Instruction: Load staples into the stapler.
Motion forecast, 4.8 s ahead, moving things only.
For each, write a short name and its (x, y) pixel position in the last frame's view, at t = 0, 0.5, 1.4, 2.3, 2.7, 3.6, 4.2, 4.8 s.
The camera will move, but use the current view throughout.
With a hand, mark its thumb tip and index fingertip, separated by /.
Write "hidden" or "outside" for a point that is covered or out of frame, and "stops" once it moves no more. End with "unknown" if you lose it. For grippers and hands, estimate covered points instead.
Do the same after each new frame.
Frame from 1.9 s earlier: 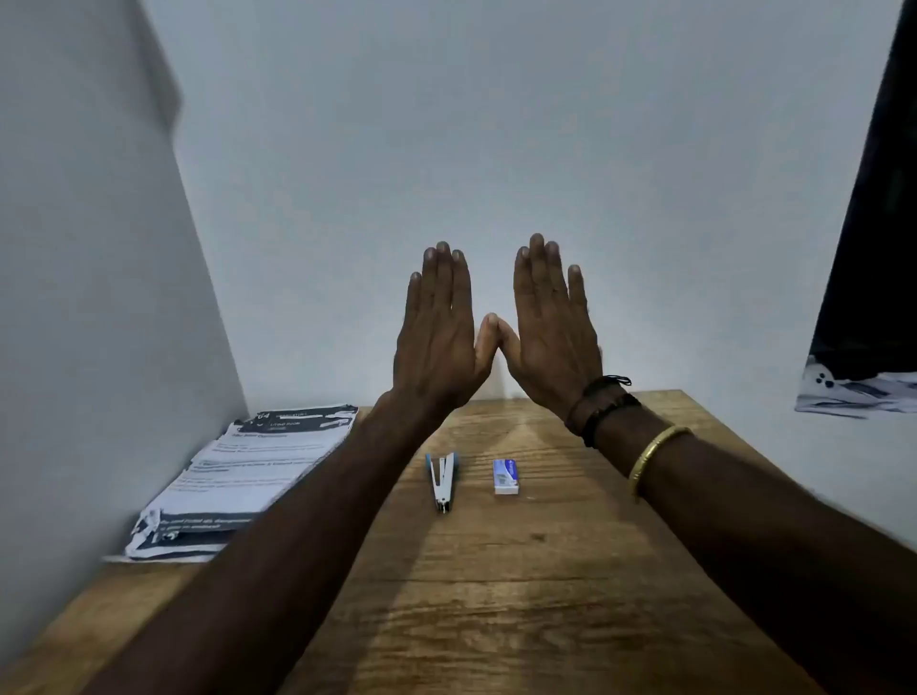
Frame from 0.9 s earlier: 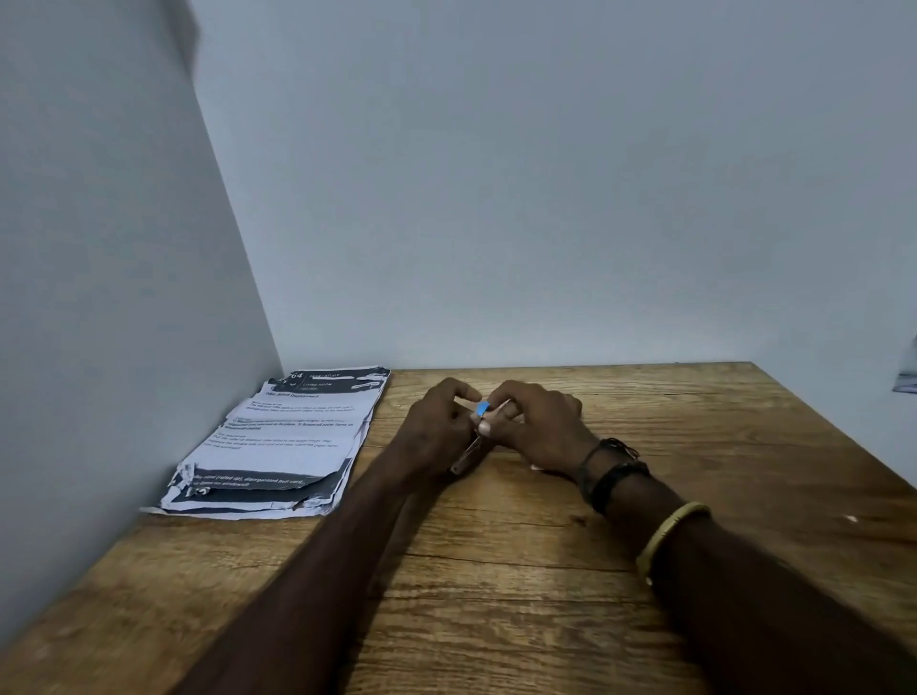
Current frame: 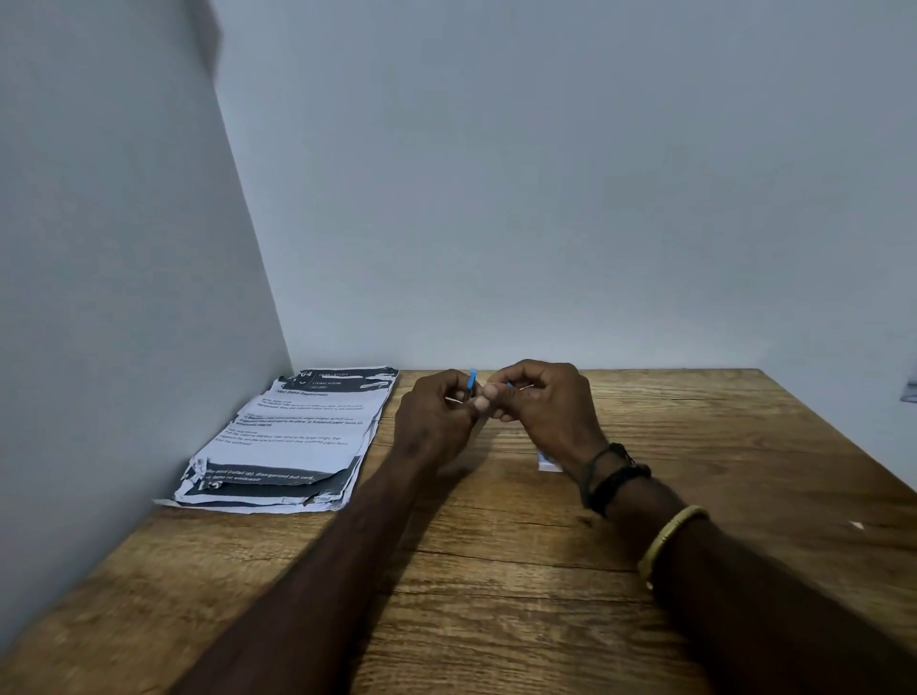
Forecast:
silver and blue stapler: (474, 401) (436, 404) (484, 429) (490, 424) (498, 420) (477, 420) (490, 424) (493, 432)
short strip of metal staples: hidden hidden hidden hidden hidden (496, 411) (508, 457) (511, 454)
left hand: (494, 388)/(485, 395) (414, 363)/(424, 361) (493, 406)/(492, 433) (483, 404)/(493, 417) (494, 434)/(486, 419) (489, 424)/(490, 421) (483, 437)/(469, 431) (493, 440)/(475, 419)
right hand: (485, 386)/(491, 386) (485, 406)/(497, 412) (500, 400)/(502, 396) (512, 388)/(511, 394) (528, 392)/(527, 395) (501, 409)/(502, 410) (508, 447)/(520, 447) (531, 446)/(540, 441)

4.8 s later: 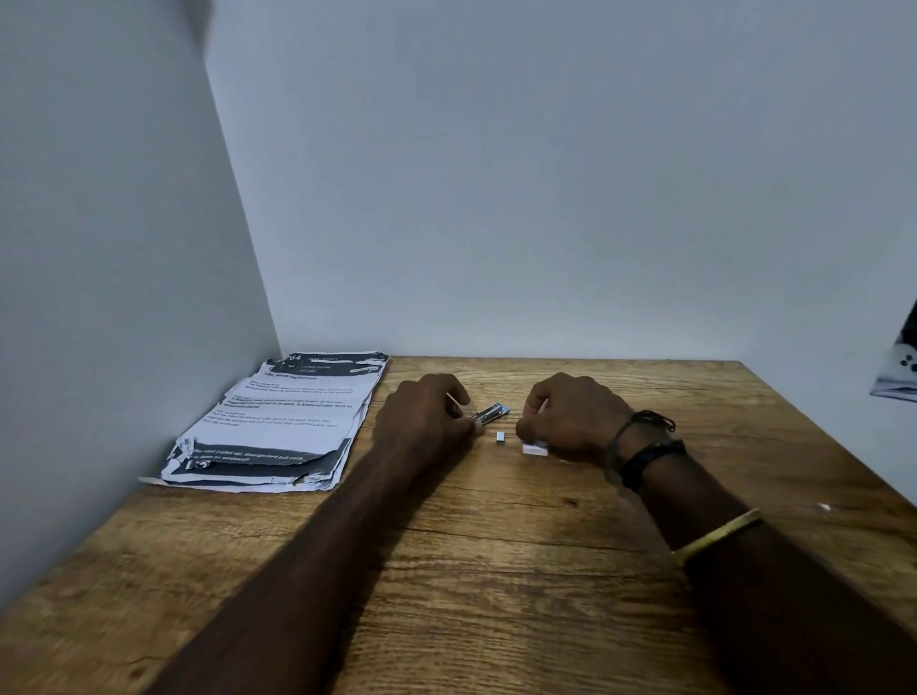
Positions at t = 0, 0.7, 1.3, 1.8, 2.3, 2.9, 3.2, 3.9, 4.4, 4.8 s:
silver and blue stapler: (484, 416) (448, 438) stops
small blue and white staple box: (534, 447) (512, 386) (482, 381) (466, 376) (467, 376) (465, 378) (467, 381) (467, 385) (467, 387) (470, 394)
left hand: (483, 424)/(466, 404) (490, 374)/(484, 376) (483, 367)/(467, 372) (460, 372)/(447, 375) (456, 372)/(452, 380) (453, 374)/(443, 380) (456, 379)/(448, 386) (457, 382)/(446, 390) (452, 385)/(443, 392) (454, 386)/(451, 397)
right hand: (521, 430)/(529, 426) (524, 377)/(529, 370) (485, 374)/(505, 379) (489, 380)/(491, 377) (487, 378)/(493, 375) (499, 381)/(487, 378) (493, 387)/(490, 386) (490, 391)/(487, 390) (499, 395)/(485, 388) (500, 400)/(490, 391)

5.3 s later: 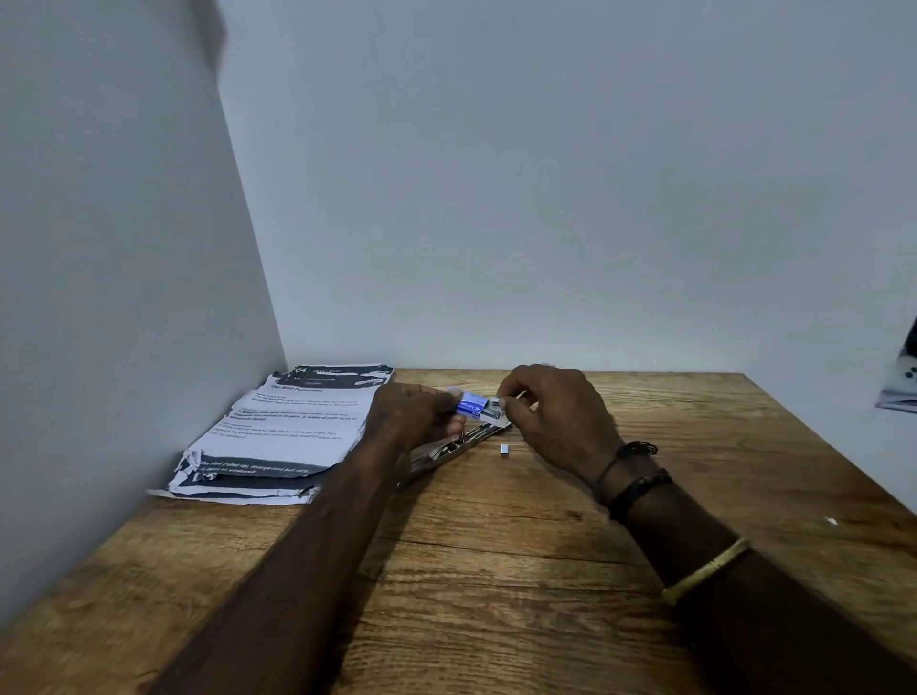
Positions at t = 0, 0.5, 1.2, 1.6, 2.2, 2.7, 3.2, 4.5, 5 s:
short strip of metal staples: (504, 450) (504, 450) (504, 450) (502, 450) (492, 454) (506, 418) (498, 402) hidden hidden
short strip of metal staples: (503, 403) (522, 435) hidden hidden hidden (528, 449) stops
left hand: (461, 398)/(458, 407) (445, 391)/(440, 401) (449, 390)/(443, 397) (449, 390)/(443, 398) (446, 390)/(440, 398) (446, 390)/(438, 399) (457, 395)/(448, 404) (455, 396)/(447, 398) (464, 393)/(462, 390)
right hand: (504, 398)/(502, 403) (536, 431)/(524, 434) (509, 440)/(504, 442) (499, 440)/(508, 444) (489, 446)/(486, 438) (512, 419)/(509, 417) (503, 401)/(500, 394) (498, 412)/(492, 399) (494, 420)/(497, 407)

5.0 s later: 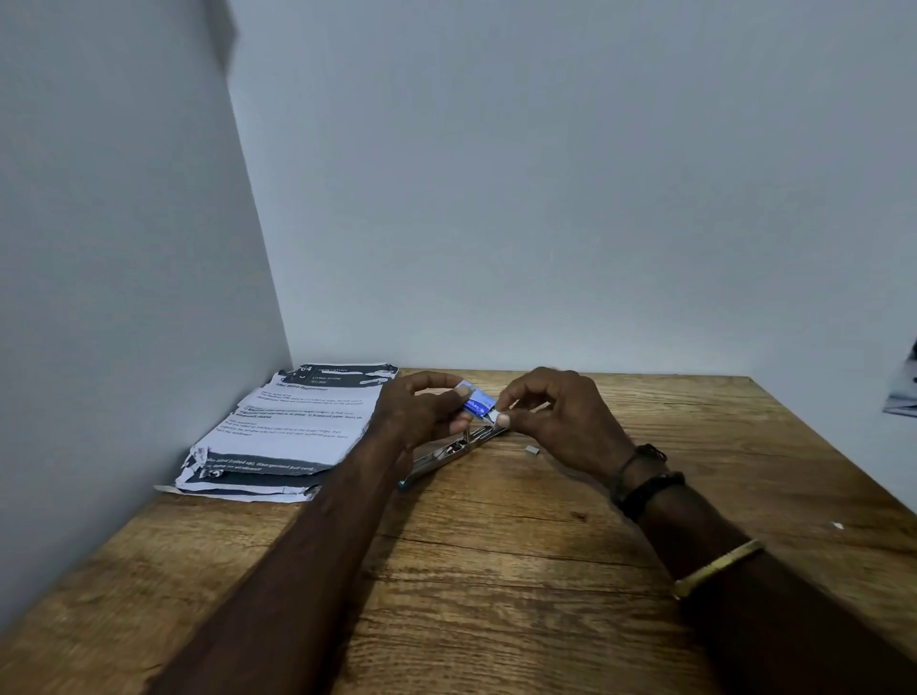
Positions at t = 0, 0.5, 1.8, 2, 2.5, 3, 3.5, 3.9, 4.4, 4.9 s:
silver and blue stapler: (456, 449) (456, 449) (456, 449) (456, 449) (486, 434) (493, 432) (493, 420) (499, 417) stops
small blue and white staple box: (479, 403) (480, 405) (491, 408) (481, 434) (489, 467) stops
short strip of metal staples: (532, 450) (532, 450) hidden hidden hidden (516, 424) (503, 417) (504, 414) hidden hidden
left hand: (468, 393)/(467, 391) (471, 397)/(469, 400) (477, 391)/(474, 398) (449, 383)/(450, 395) (476, 440)/(464, 435) (475, 428)/(475, 427) (491, 416)/(491, 413) (493, 411)/(493, 408) (485, 405)/(486, 405) (489, 413)/(480, 408)
right hand: (499, 420)/(502, 408) (494, 416)/(494, 404) (484, 422)/(499, 411) (494, 445)/(496, 434) (527, 445)/(528, 446) (517, 420)/(513, 418) (507, 412)/(501, 410) (505, 422)/(504, 406) (513, 416)/(510, 409) (520, 405)/(517, 401)

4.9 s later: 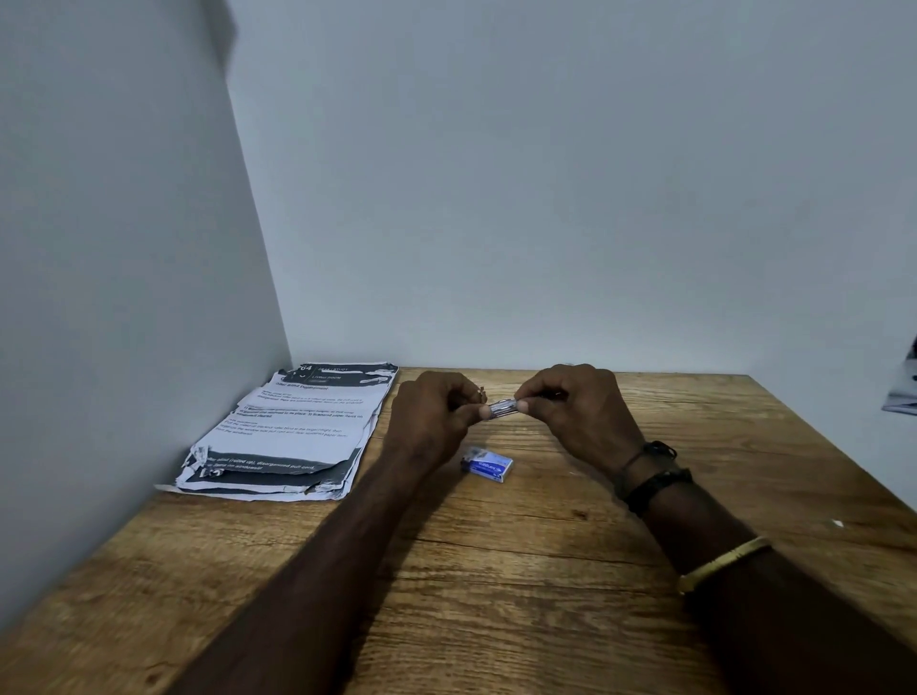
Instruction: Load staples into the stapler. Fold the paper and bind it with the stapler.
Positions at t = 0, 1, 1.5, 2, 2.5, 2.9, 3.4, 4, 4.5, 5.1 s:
silver and blue stapler: (497, 410) (501, 412) (479, 437) (479, 408) (508, 385) (516, 379) (524, 391) (507, 428) (505, 432) (509, 441)
left hand: (489, 412)/(480, 407) (498, 417)/(497, 419) (483, 413)/(490, 426) (482, 402)/(489, 397) (498, 380)/(510, 394) (514, 405)/(513, 393) (516, 424)/(517, 404) (478, 431)/(480, 434) (480, 437)/(484, 434) (369, 363)/(376, 366)
right hand: (520, 403)/(517, 400) (524, 392)/(521, 385) (535, 404)/(509, 362) (482, 442)/(480, 384) (500, 389)/(511, 355) (508, 380)/(524, 341) (517, 376)/(534, 344) (496, 438)/(503, 407) (498, 440)/(502, 415) (381, 402)/(376, 406)

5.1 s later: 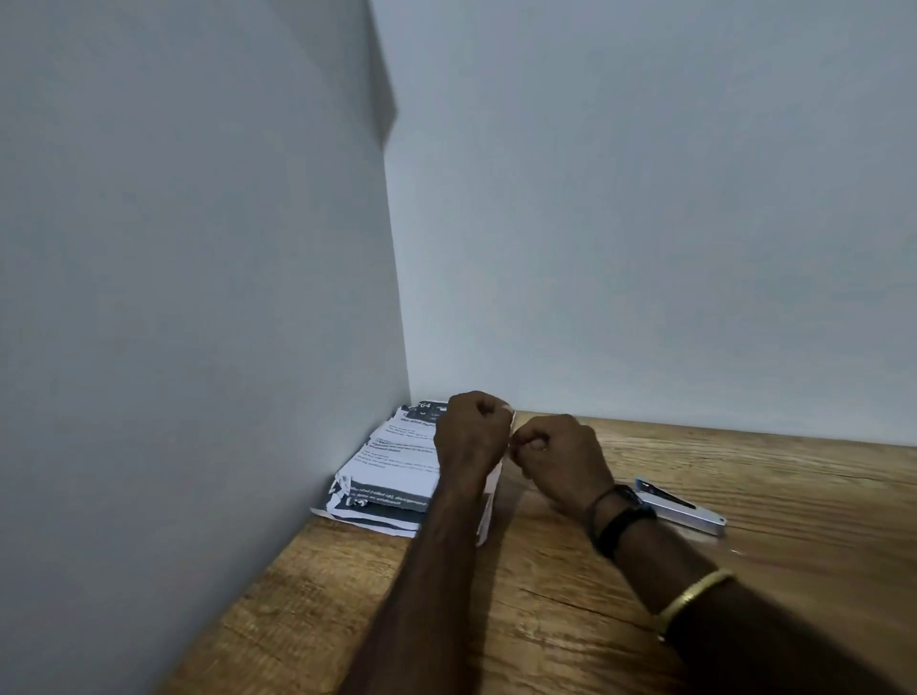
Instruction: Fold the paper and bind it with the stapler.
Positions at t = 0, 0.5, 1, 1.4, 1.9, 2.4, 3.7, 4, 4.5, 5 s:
silver and blue stapler: (679, 512) (679, 512) (679, 512) (679, 512) (679, 512) (679, 512) (679, 512) (679, 512) (679, 512) (717, 474)
printed paper sheet with dark borders: (413, 459) (451, 456) (455, 452) (454, 414) (479, 416) (541, 424) (628, 406) (632, 419) (607, 443) (608, 450)
left hand: (506, 410)/(511, 413) (429, 422)/(437, 428) (433, 426)/(436, 428) (437, 382)/(439, 381) (435, 382)/(437, 375) (492, 421)/(493, 405) (567, 390)/(558, 386) (573, 445)/(573, 413) (566, 475)/(555, 420) (571, 468)/(555, 422)
right hand: (516, 450)/(511, 454) (478, 451)/(490, 438) (477, 444)/(470, 423) (483, 419)/(482, 397) (523, 421)/(525, 400) (605, 427)/(606, 404) (727, 410)/(727, 409) (716, 428)/(712, 440) (686, 530)/(696, 510) (715, 453)/(723, 467)

